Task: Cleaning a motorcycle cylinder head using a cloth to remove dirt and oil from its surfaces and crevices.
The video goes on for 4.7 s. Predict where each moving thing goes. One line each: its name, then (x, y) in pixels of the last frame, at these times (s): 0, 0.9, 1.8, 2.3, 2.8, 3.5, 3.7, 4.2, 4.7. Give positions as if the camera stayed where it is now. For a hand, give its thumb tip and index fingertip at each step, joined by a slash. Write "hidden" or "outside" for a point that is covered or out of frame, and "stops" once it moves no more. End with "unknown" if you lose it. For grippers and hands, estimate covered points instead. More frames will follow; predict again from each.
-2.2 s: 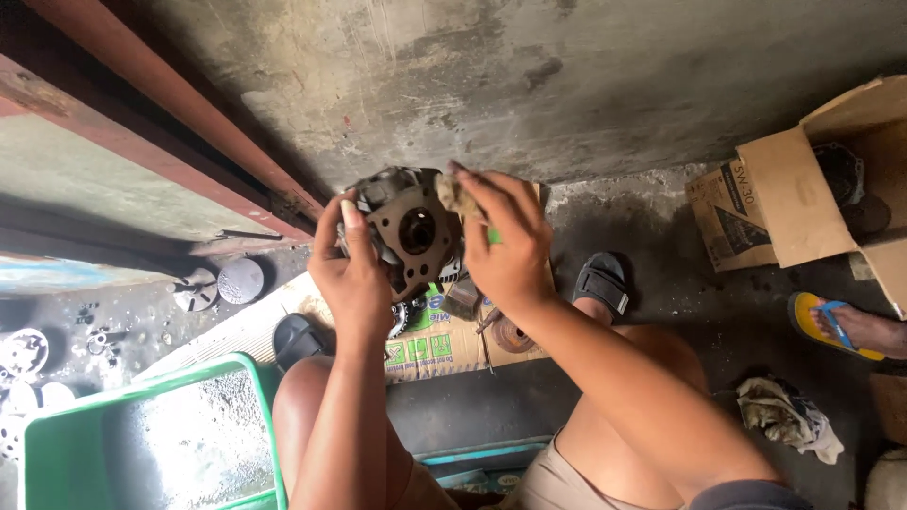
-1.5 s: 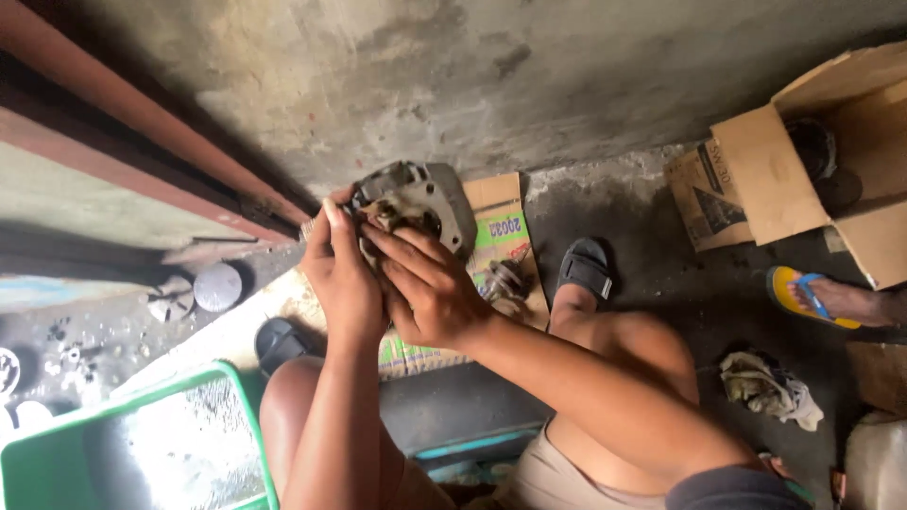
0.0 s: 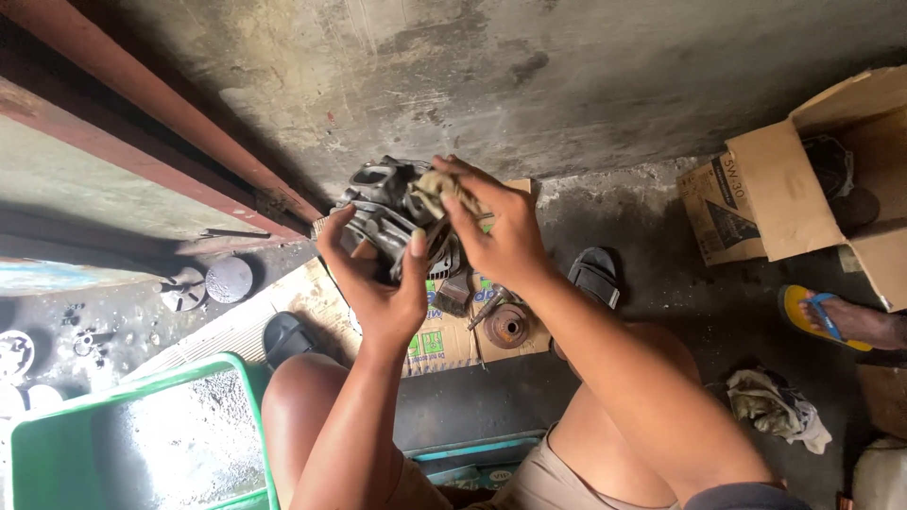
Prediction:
gray metal cylinder head: (390, 217) (380, 219) (388, 225) (400, 244) (397, 245) (388, 253) (393, 255) (394, 251) (412, 239)
small dirty brown cloth: (439, 194) (429, 213) (431, 217) (458, 246) (437, 230) (456, 245) (460, 219) (426, 219) (441, 225)
left hand: (419, 235)/(346, 201) (419, 257)/(359, 229) (418, 257)/(356, 235) (420, 286)/(362, 257) (395, 281)/(350, 255) (388, 280)/(339, 254) (378, 289)/(331, 260) (391, 280)/(340, 251) (404, 276)/(360, 210)
right hand: (450, 198)/(428, 192) (435, 217)/(426, 199) (453, 229)/(438, 216) (464, 236)/(453, 255) (452, 251)/(444, 252) (442, 274)/(461, 256) (456, 254)/(461, 221) (411, 316)/(414, 237) (422, 266)/(449, 208)

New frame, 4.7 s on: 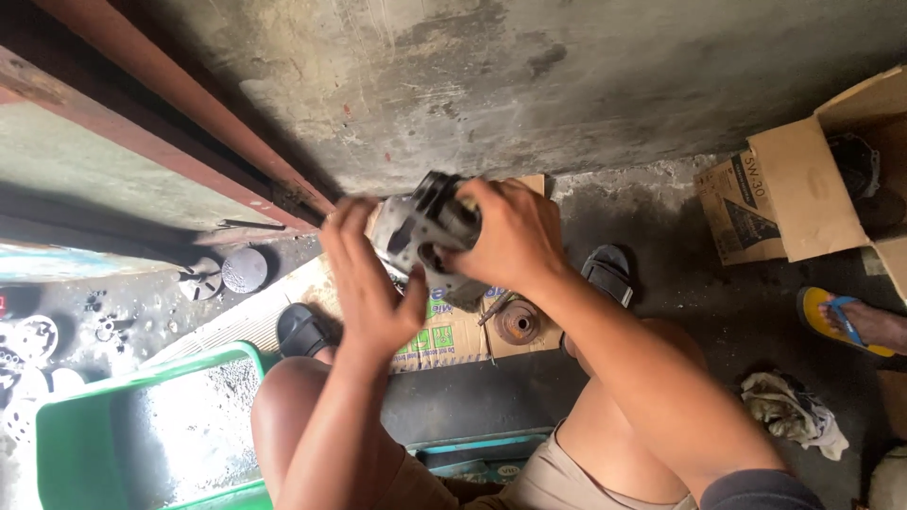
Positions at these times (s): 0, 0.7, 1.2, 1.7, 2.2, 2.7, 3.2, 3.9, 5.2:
gray metal cylinder head: (425, 231) (420, 214) (439, 237) (439, 233) (437, 242) (443, 259) (438, 241) (440, 211) (441, 228)
small dirty brown cloth: (455, 217) (478, 226) (497, 172) (484, 206) (458, 194) (500, 260) (486, 214) (501, 199) (468, 192)
left hand: (417, 267)/(375, 201) (471, 278)/(390, 190) (472, 306)/(392, 205) (478, 306)/(409, 206) (473, 312)/(378, 211) (484, 359)/(392, 257) (489, 315)/(397, 223) (441, 285)/(407, 167) (463, 292)/(421, 190)
right hand: (434, 259)/(462, 202) (433, 230)/(449, 183) (519, 197)/(493, 178) (485, 216)/(488, 239) (482, 212)/(462, 200) (513, 245)/(509, 278) (488, 194)/(474, 189) (474, 184)/(472, 203) (476, 197)/(478, 208)

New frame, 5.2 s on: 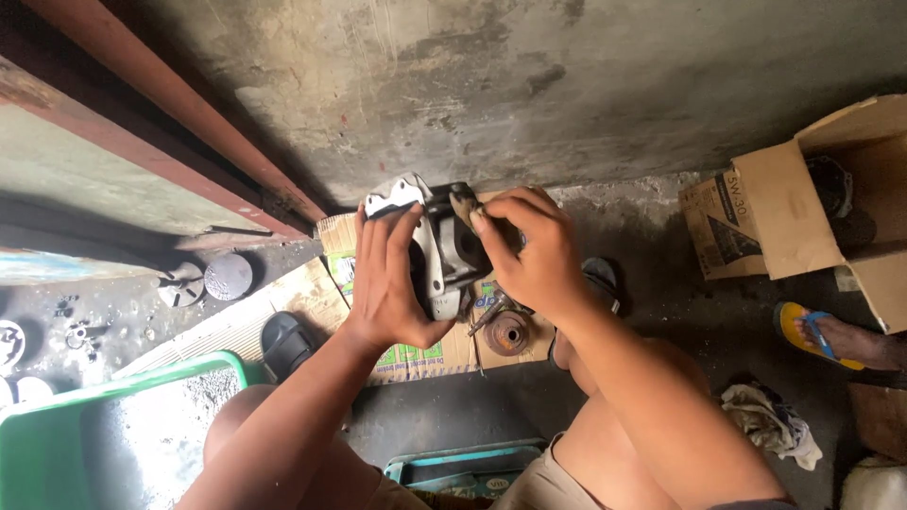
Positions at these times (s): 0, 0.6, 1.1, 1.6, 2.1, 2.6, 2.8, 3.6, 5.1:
gray metal cylinder head: (439, 244) (436, 251) (432, 252) (431, 244) (436, 240) (416, 227) (397, 216) (406, 226) (412, 243)
small dirty brown cloth: (468, 208) (466, 220) (452, 225) (463, 233) (464, 217) (446, 210) (438, 219) (463, 206) (429, 213)
left hand: (460, 308)/(420, 205) (463, 320)/(423, 219) (460, 319)/(426, 217) (454, 307)/(432, 215) (458, 303)/(432, 220) (459, 295)/(420, 213) (447, 277)/(393, 199) (430, 284)/(369, 196) (407, 264)/(364, 201)
right hand: (476, 213)/(478, 224) (460, 228)/(467, 250) (456, 235)/(455, 224) (450, 235)/(458, 228) (459, 220)/(471, 212) (454, 220)/(455, 216) (451, 236)/(452, 239) (481, 202)/(480, 205) (444, 228)/(440, 233)

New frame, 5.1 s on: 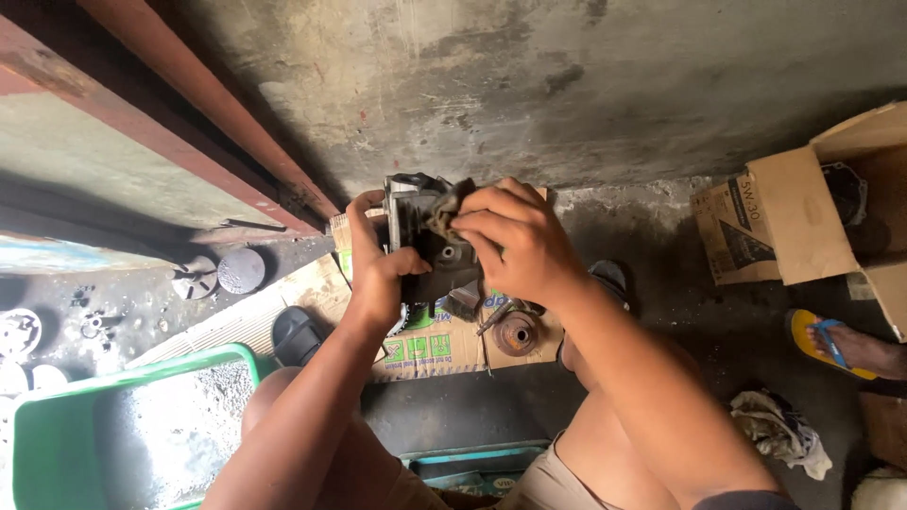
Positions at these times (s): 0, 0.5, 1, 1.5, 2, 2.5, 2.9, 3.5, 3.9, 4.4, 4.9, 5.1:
gray metal cylinder head: (428, 241) (426, 242) (421, 236) (424, 218) (377, 199) (406, 213) (392, 194) (416, 218) (411, 211) (411, 195) (432, 194) (429, 190)
small dirty brown cloth: (448, 211) (431, 215) (417, 222) (481, 167) (411, 185) (416, 183) (429, 181) (425, 178) (442, 173) (429, 221) (412, 229) (418, 226)
left hand: (422, 261)/(382, 199) (416, 262)/(388, 214) (410, 258)/(392, 215) (384, 235)/(391, 221) (366, 203)/(375, 200) (412, 204)/(386, 200) (373, 159)/(357, 168) (422, 186)/(396, 182) (382, 177)/(388, 188) (351, 175)/(378, 172) (379, 202)/(388, 193) (385, 194)/(380, 187)
right hand: (462, 226)/(457, 231) (450, 225)/(452, 230) (427, 238)/(425, 239) (490, 174)/(494, 154) (419, 251)/(405, 211) (414, 220)/(407, 162) (411, 261)/(403, 210) (429, 216)/(424, 163) (408, 242)/(414, 207) (446, 244)/(436, 242) (423, 258)/(410, 199) (432, 261)/(422, 192)

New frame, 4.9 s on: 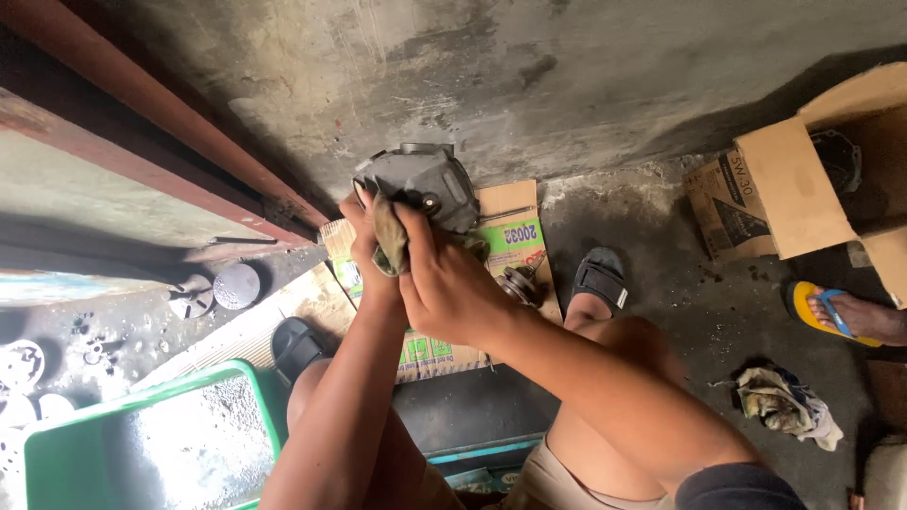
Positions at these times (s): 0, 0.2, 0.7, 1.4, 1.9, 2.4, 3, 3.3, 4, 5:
gray metal cylinder head: (417, 195) (412, 193) (397, 204) (390, 190) (374, 197) (365, 198) (373, 201) (383, 201) (375, 199) (388, 205)
small dirty brown cloth: (393, 237) (399, 233) (430, 182) (392, 239) (390, 219) (457, 176) (411, 223) (480, 158) (431, 172) (447, 145)
left hand: (364, 208)/(373, 198) (366, 201)/(362, 194) (350, 191)/(363, 197) (334, 189)/(341, 191) (326, 170)/(350, 185) (284, 172)/(341, 175) (318, 183)/(364, 175) (305, 170)/(367, 170) (298, 166)/(360, 177) (339, 186)/(375, 186)
right hand: (406, 264)/(388, 206) (414, 268)/(399, 198) (443, 187)/(438, 187) (411, 241)/(399, 245) (403, 250)/(396, 249) (472, 204)/(462, 201) (399, 266)/(398, 264) (494, 173)/(501, 165) (419, 227)/(411, 220) (445, 206)/(433, 163)

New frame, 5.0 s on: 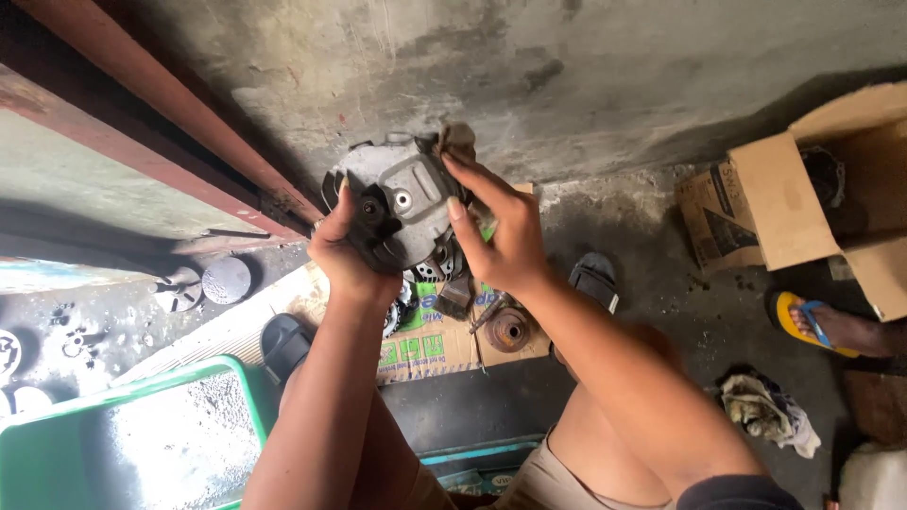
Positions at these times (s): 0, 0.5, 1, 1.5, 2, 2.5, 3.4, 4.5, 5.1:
gray metal cylinder head: (393, 203) (392, 205) (392, 201) (383, 196) (386, 195) (399, 206) (383, 178) (461, 222) (469, 225)
small dirty brown cloth: (456, 144) (442, 140) (441, 142) (432, 146) (442, 140) (452, 123) (448, 173) hidden (539, 174)
left hand: (344, 181)/(379, 183) (357, 180)/(378, 192) (366, 195)/(381, 178) (359, 185)/(367, 181) (359, 199)/(368, 181) (367, 232)/(387, 192) (397, 239)/(334, 165) (491, 292)/(471, 202) (473, 290)/(440, 202)
right hand: (453, 206)/(441, 162) (452, 220)/(424, 165) (430, 229)/(429, 158) (431, 238)/(423, 171) (447, 220)/(435, 163) (466, 205)/(456, 135) (455, 197)/(437, 186) (504, 160)/(498, 123) (571, 140)/(549, 172)

